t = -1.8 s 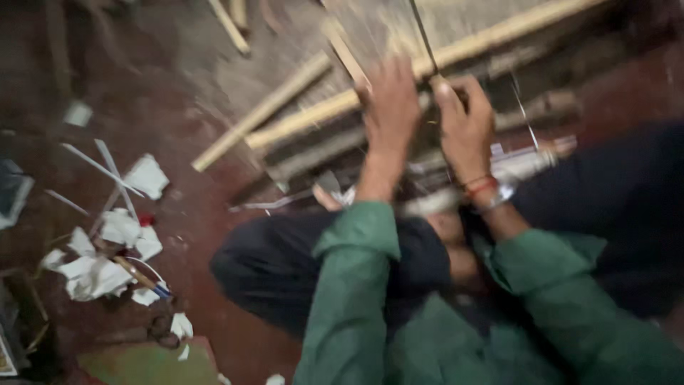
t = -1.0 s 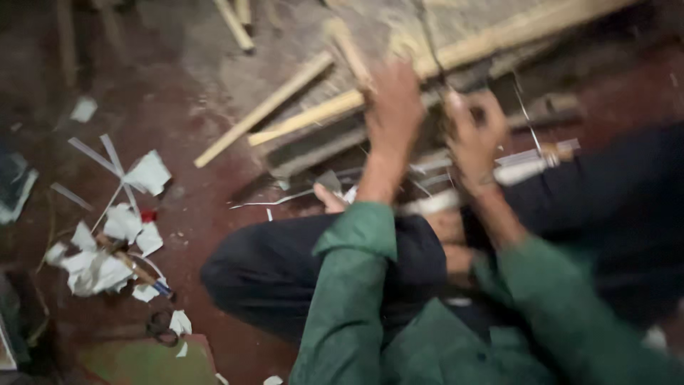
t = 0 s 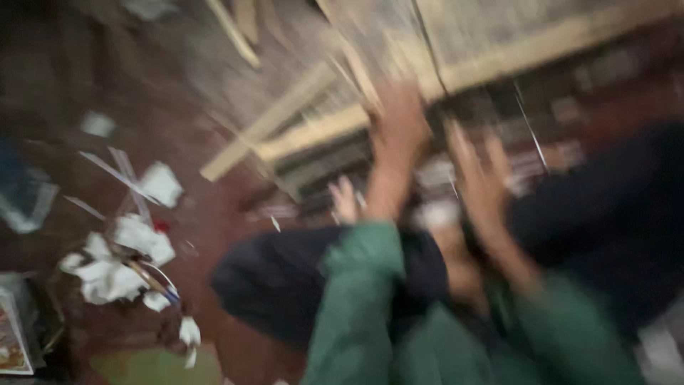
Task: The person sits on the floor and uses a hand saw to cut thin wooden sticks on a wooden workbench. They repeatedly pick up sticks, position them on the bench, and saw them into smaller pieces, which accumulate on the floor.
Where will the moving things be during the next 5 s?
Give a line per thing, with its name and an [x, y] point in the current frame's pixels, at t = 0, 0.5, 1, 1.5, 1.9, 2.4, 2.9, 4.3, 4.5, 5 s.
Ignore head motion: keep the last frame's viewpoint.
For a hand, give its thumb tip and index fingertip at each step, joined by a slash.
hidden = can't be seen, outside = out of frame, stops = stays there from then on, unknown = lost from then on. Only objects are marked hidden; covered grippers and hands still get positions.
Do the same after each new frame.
hand saw with wooden handle: [444, 96] [437, 74] [446, 94] [453, 116] [434, 97] [458, 122] [451, 108] [531, 92] [583, 74] outside
long orange-brown wooden stick: [460, 75] [434, 79] [464, 81] [466, 72] [440, 94] [464, 80] [456, 92] [652, 138] [652, 138] [638, 81]
pale cut wooden stick piece: hidden hidden hidden hidden hidden hidden hidden [342, 152] [309, 28] outside
left hand: [417, 99]/[415, 79] [413, 116]/[415, 100] [420, 115]/[413, 89] [409, 91]/[407, 65] [418, 120]/[415, 100] [412, 87]/[411, 62] [419, 111]/[420, 86] [395, 137]/[406, 111] [387, 22]/outside [521, 161]/[512, 140]
right hand: [457, 120]/[468, 112] [462, 127]/[463, 125] [459, 136]/[461, 126] [458, 127]/[458, 129] [452, 127]/[452, 127] [459, 127]/[458, 117] [465, 127]/[480, 108] [536, 146]/[540, 132] [571, 136]/[588, 110] outside

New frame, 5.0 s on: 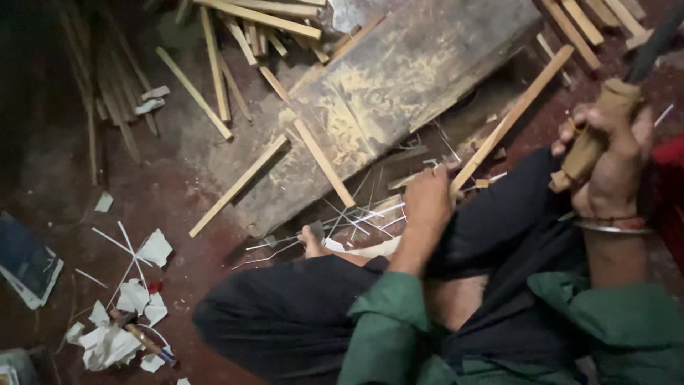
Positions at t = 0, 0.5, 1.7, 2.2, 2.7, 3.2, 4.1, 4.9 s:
hand saw with wooden handle: [636, 75] [614, 73] [457, 93] [330, 150] [338, 152] [338, 183] [345, 194] [350, 197]
long orange-brown wooden stick: [511, 118] [466, 131] [410, 162] [322, 206] [343, 223] [333, 259] [338, 267] [336, 263]
pale medium-length wooden stick: [239, 185] [239, 185] [232, 137] [324, 188] [341, 218] [337, 240] [338, 252] [337, 251]
left hand: [455, 192]/[444, 175] [418, 210]/[425, 204] [249, 158]/[239, 150] [320, 175]/[317, 168] [317, 183]/[279, 162] [305, 186]/[276, 160] [305, 200]/[280, 177] [305, 202]/[283, 180]
right hand: [597, 120]/[612, 101] [564, 117]/[591, 94] [424, 144]/[433, 121] [335, 191]/[337, 166] [348, 213]/[348, 193] [355, 240]/[353, 217] [361, 244]/[355, 228] [364, 245]/[355, 229]

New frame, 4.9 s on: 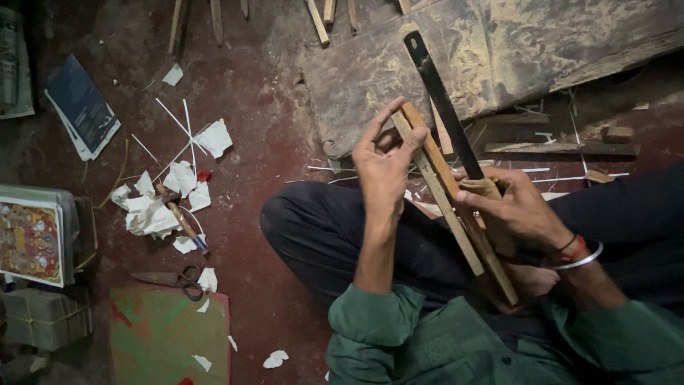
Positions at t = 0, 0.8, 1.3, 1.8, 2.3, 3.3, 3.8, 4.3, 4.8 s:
hand saw with wooden handle: [460, 142] [455, 155] [453, 160] [456, 159] [493, 135] [468, 87] [464, 87] [473, 80] [524, 79]
long orange-brown wooden stick: [461, 201] [456, 207] [454, 209] [455, 206] [428, 142] [415, 86] stops
pale medium-length wooden stick: [438, 194] [437, 197] [436, 200] [435, 194] [403, 145] [383, 99] [385, 113] [385, 110] [393, 109]
left hand: [423, 129]/[400, 99] [420, 132]/[400, 103] [421, 133]/[403, 105] [409, 128]/[393, 102] [340, 95]/[320, 83] [318, 104]/[299, 107] [435, 145]/[425, 119] [425, 108]/[429, 108] [424, 104]/[430, 73]
right hand: [461, 197]/[451, 179] [455, 205]/[448, 186] [452, 207]/[444, 187] [456, 210]/[450, 193] [505, 177]/[511, 146] [492, 95]/[482, 66] [493, 79]/[473, 66] [490, 90]/[477, 61] [528, 74]/[532, 31]

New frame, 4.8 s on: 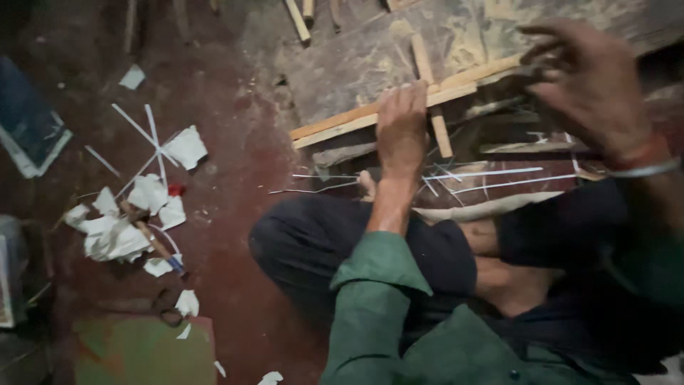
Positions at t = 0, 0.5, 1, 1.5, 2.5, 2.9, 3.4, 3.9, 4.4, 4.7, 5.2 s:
hand saw with wooden handle: [524, 86] [503, 302] [508, 102] [481, 80] [482, 75] [484, 170] [490, 74] [483, 76] [481, 82] [514, 177] [569, 112]
long orange-brown wooden stick: [408, 96] [414, 90] [412, 89] [415, 90] [416, 89] [410, 80] [411, 90] stops
right hand: [528, 80]/[532, 36] [478, 351]/[480, 283] [500, 155]/[518, 115] [494, 98]/[496, 90] [497, 94]/[494, 92] [497, 197]/[496, 203] [493, 96]/[503, 84] [483, 100]/[496, 93] [477, 111]/[488, 105] [513, 213]/[522, 202] [522, 164]/[533, 160]

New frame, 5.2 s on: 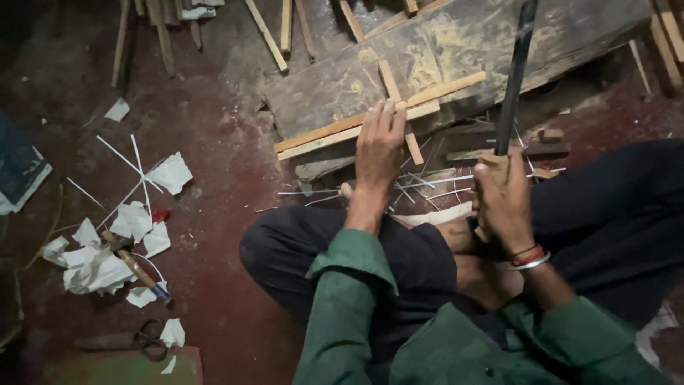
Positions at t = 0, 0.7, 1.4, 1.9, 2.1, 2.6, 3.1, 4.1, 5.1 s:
hand saw with wooden handle: [507, 123] [550, 201] [449, 110] [454, 114] [451, 109] [427, 99] [428, 108] [426, 110] [434, 121]
long orange-brown wooden stick: [381, 112] [391, 114] [387, 121] [372, 126] [370, 127] [375, 125] [377, 127] [373, 118] [382, 132]
pale medium-length wooden stick: [359, 132] [310, 94] [290, 96] stops
short wooden stick: [401, 112] [401, 112] [403, 107] [383, 105] stops
left hand: [394, 127]/[397, 103] [340, 77]/[347, 61] [409, 118]/[406, 104] [400, 122]/[398, 108] [393, 128]/[393, 105] [407, 115]/[398, 106] [403, 123]/[399, 107] [407, 114]/[398, 105] [406, 125]/[400, 107]
right hand: [476, 169]/[485, 165] [522, 237]/[529, 229] [425, 157]/[447, 133] [445, 158]/[458, 134] [456, 143]/[460, 124] [446, 125]/[438, 113] [446, 137]/[439, 125] [437, 136]/[434, 133] [440, 134]/[438, 135]

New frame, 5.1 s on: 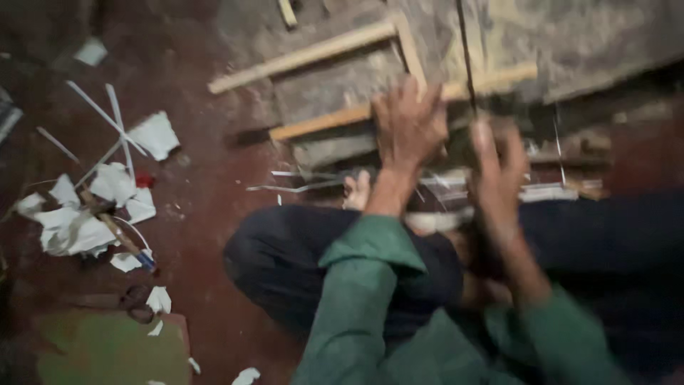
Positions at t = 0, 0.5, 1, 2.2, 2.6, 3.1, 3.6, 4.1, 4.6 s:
hand saw with wooden handle: [472, 102] [476, 135] [473, 96] [468, 100] [456, 67] [453, 91] [458, 97] [470, 104] [474, 131]
long orange-brown wooden stick: [404, 103] [403, 104] [400, 88] [398, 103] [390, 82] [382, 94] [394, 110] [402, 102] [404, 112]
left hand: [435, 99]/[430, 76] [428, 90]/[431, 58] [435, 90]/[435, 65] [423, 91]/[421, 64] [433, 110]/[430, 89] [425, 102]/[420, 89] [427, 112]/[425, 93] [425, 95]/[423, 70] [428, 90]/[426, 69]
right hand: [479, 121]/[474, 120] [480, 149]/[484, 146] [483, 132]/[485, 118] [476, 129]/[475, 122] [469, 108]/[468, 113] [472, 128]/[475, 129] [469, 128]/[469, 135] [476, 119]/[476, 114] [480, 151]/[479, 153]

